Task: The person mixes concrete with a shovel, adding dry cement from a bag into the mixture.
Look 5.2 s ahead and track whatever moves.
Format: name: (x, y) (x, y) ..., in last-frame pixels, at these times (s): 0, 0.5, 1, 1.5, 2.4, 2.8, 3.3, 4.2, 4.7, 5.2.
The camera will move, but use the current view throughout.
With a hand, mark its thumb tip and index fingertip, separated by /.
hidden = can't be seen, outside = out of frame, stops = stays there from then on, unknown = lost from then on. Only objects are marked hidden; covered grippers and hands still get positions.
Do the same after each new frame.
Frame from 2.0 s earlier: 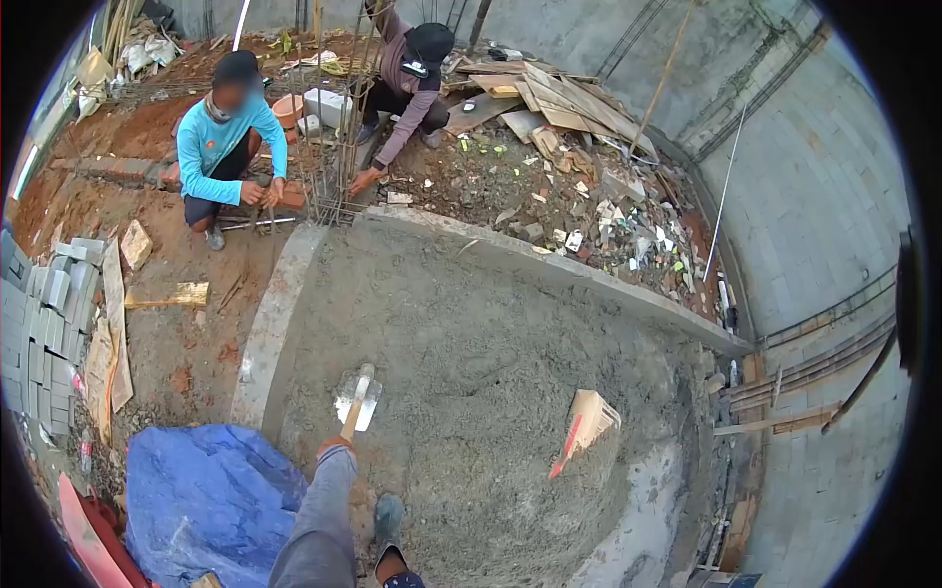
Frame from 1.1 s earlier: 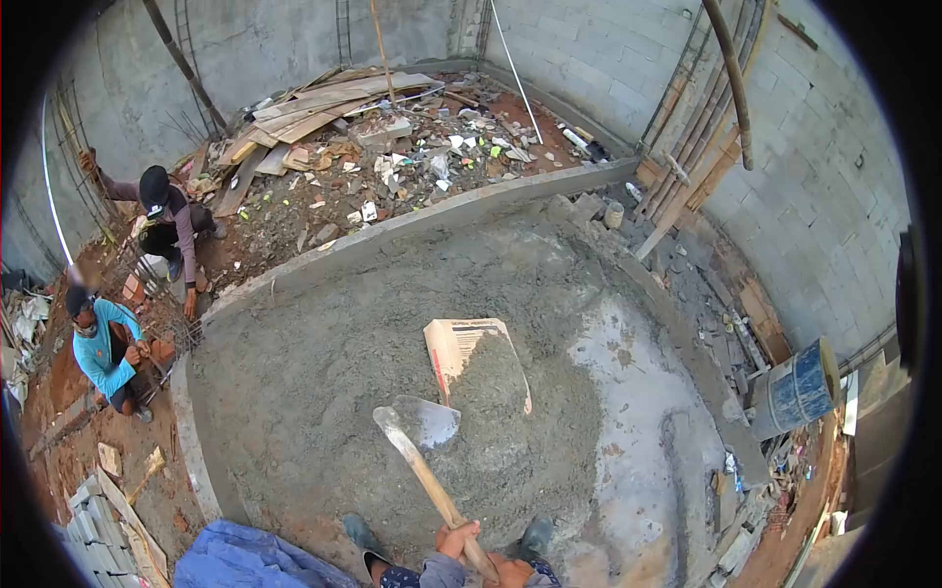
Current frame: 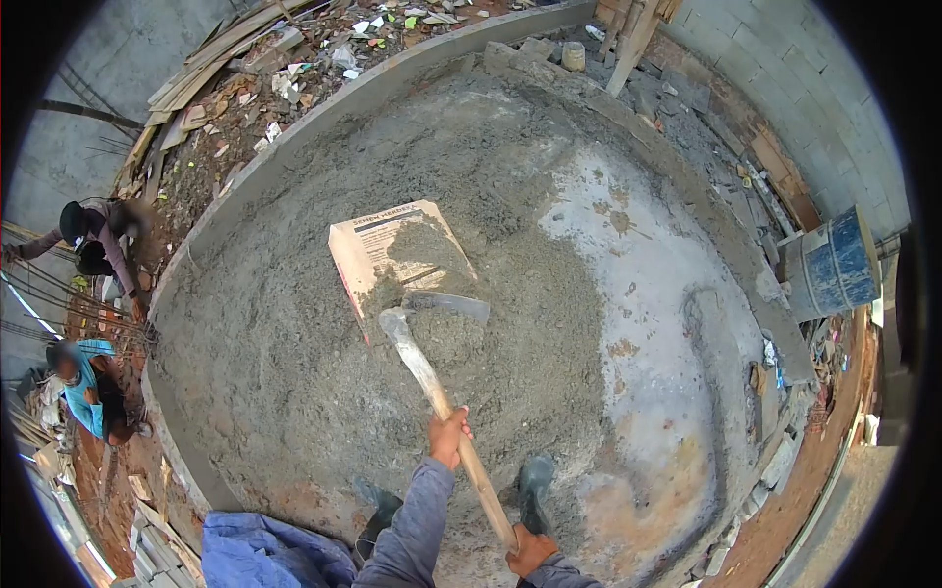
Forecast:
wooden-handled hoe: (434, 394) (432, 475) (282, 289) (417, 401) (454, 452) (455, 437) (460, 315) (472, 444) (487, 399) (467, 478)
torn half of paper cement bag: hidden (439, 345) (439, 345) (439, 345) (463, 387) (471, 384) (478, 405) (478, 405) (478, 405) (490, 433)
left hand: (466, 411)/(461, 415) (482, 501)/(469, 500) (356, 335)/(343, 334) (437, 406)/(437, 408) (494, 469)/(486, 469) (506, 452)/(500, 453) (526, 350)/(513, 348) (498, 470)/(490, 465) (496, 415)/(486, 412) (491, 498)/(485, 497)
right hand: (508, 555)/(515, 535) outside/(548, 575) (448, 474)/(447, 457) (485, 525)/(489, 505) (556, 569)/(558, 555) (572, 533)/(574, 527) (562, 457)/(561, 447) (495, 582)/(499, 572) (486, 528)/(487, 525) outside

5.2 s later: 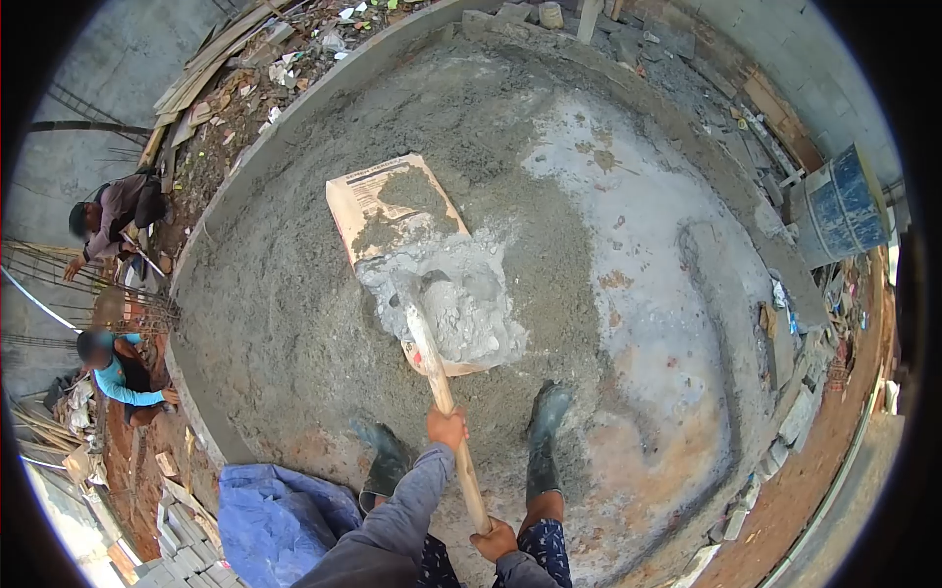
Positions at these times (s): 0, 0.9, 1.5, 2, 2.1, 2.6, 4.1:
wooden-handled hoe: (439, 385) (447, 328) (450, 427) (386, 401) (405, 417) (340, 430) (314, 488)
torn half of paper cement bag: (459, 338) (469, 415) (469, 415) (469, 415) (469, 415) (469, 415) (457, 415)
left hand: (462, 405)/(456, 404) (466, 373)/(456, 365) (472, 467)/(461, 460) (429, 440)/(424, 439) (438, 449)/(432, 448) (385, 467)/(379, 467) (336, 507)/(355, 506)
right hand: (472, 532)/(478, 522) (459, 480)/(462, 476) (474, 555)/(477, 548) (468, 521)/(471, 509) (468, 533)/(472, 521) (438, 544)/(440, 530) (443, 442)/(436, 449)

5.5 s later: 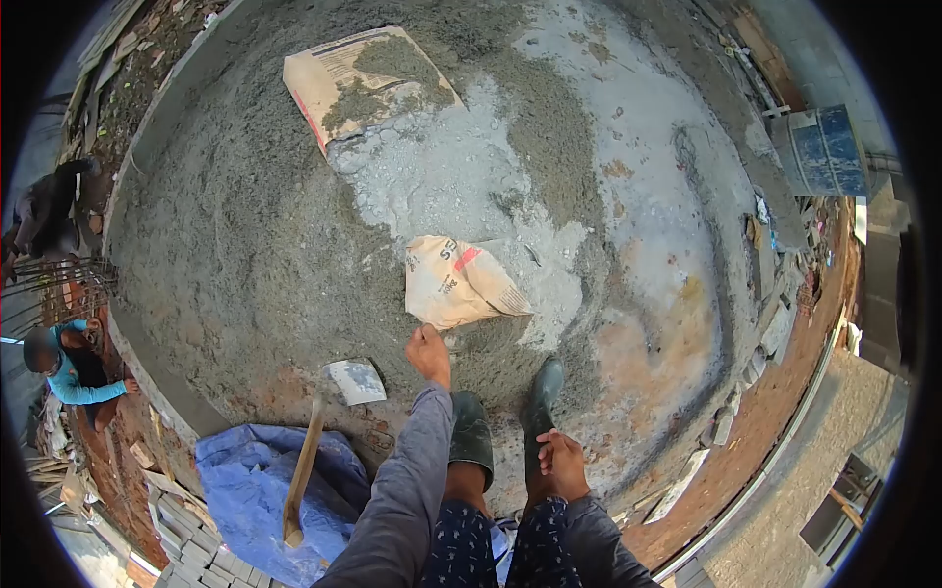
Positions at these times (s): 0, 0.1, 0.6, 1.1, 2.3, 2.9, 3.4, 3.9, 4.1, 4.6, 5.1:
torn half of paper cement bag: (459, 284) (456, 303) (457, 293) (446, 293) (441, 277) (437, 228) (445, 233) (518, 223) (540, 239) (538, 272) (564, 338)
left hand: (428, 325)/(434, 338) (424, 333)/(428, 350) (441, 325)/(439, 339) (427, 341)/(434, 351) (425, 418)/(435, 427) (406, 510)/(411, 511) (399, 535)/(406, 537) (455, 558)/(463, 551) (478, 569)/(484, 560) (483, 564)/(485, 554) (466, 526)/(476, 485)
right hand: (555, 432)/(540, 442) (551, 432)/(536, 441) (550, 456)/(538, 463) (521, 438)/(517, 435) (483, 328)/(480, 320) (485, 308)/(494, 304) (498, 297)/(514, 300) (598, 264)/(594, 251) (615, 275)/(603, 273) (623, 313)/(615, 309) (652, 419)/(648, 414)

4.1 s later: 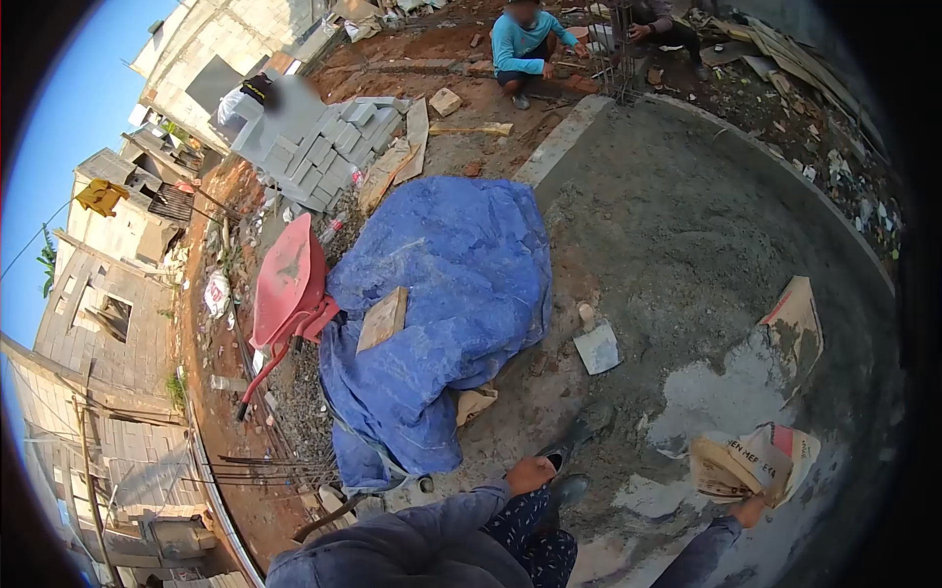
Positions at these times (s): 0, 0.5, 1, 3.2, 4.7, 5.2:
torn half of paper cement bag: (755, 465) (740, 472) (735, 491) (744, 447) hidden outside
left hand: (553, 470)/(551, 474) (562, 475)/(560, 474) (670, 456)/(650, 459) (783, 387)/(775, 394) unknown
right hand: (771, 490)/(764, 489) (746, 507)/(744, 505) (721, 534)/(720, 533) (697, 575)/(695, 566) unknown

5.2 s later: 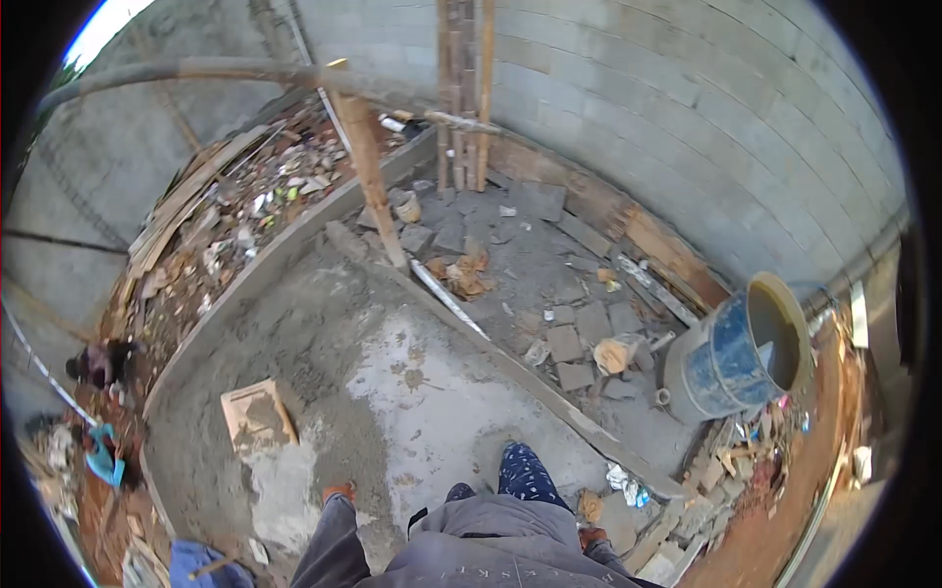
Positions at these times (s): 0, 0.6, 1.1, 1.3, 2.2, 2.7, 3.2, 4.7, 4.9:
brown paper cement bag, main part: (258, 416) (258, 416) (258, 416) (258, 416) (258, 416) (258, 416) (262, 420) (253, 423) (241, 437)
left hand: (352, 482)/(355, 492) (420, 563)/(430, 569) (311, 498)/(316, 505) (245, 447)/(241, 449) (266, 435)/(269, 436) (256, 419)/(260, 417) (289, 407)/(292, 399) (280, 415)/(283, 406) (260, 435)/(264, 424)
right hand: (580, 526)/(575, 533) (434, 323)/(435, 329) (323, 366)/(323, 367) (321, 330)/(322, 335) (194, 364)/(196, 366) (206, 405)/(205, 404) (227, 410)/(223, 415) (221, 426)/(221, 416) (213, 437)/(212, 427)

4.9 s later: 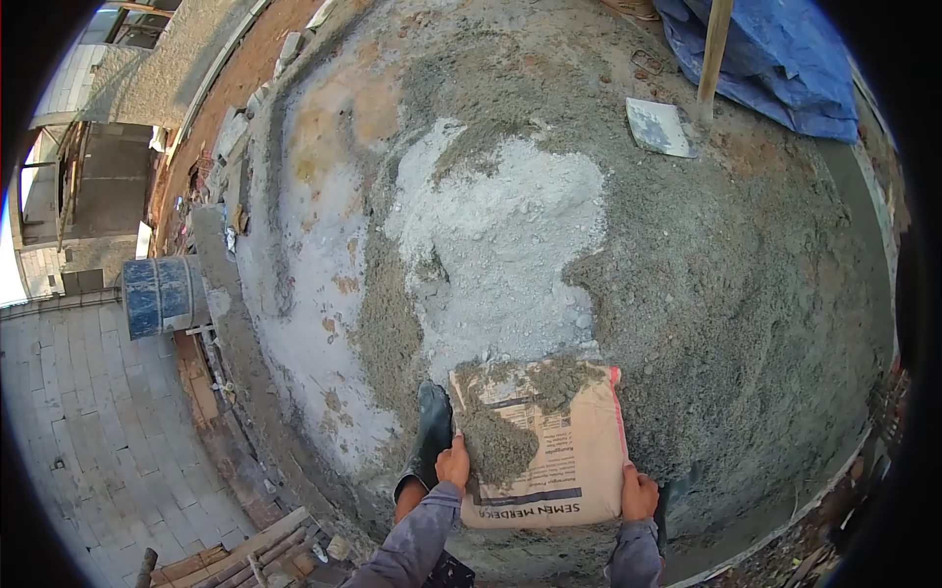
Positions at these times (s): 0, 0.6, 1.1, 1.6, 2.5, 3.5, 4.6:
brown paper cement bag, main part: (537, 444) (550, 436) (533, 433) (503, 394) (424, 359) (437, 330) (506, 233)
left hand: (457, 437)/(460, 451) (476, 443)/(501, 447) (459, 432)/(479, 440) (435, 405)/(467, 404) (354, 358)/(386, 356) (406, 365)/(418, 383) (461, 267)/(458, 293)
right hand: (630, 465)/(634, 480) (626, 449)/(639, 442) (620, 451)/(637, 445) (539, 341)/(583, 335) (463, 330)/(507, 360) (449, 301)/(495, 312) (635, 198)/(664, 189)

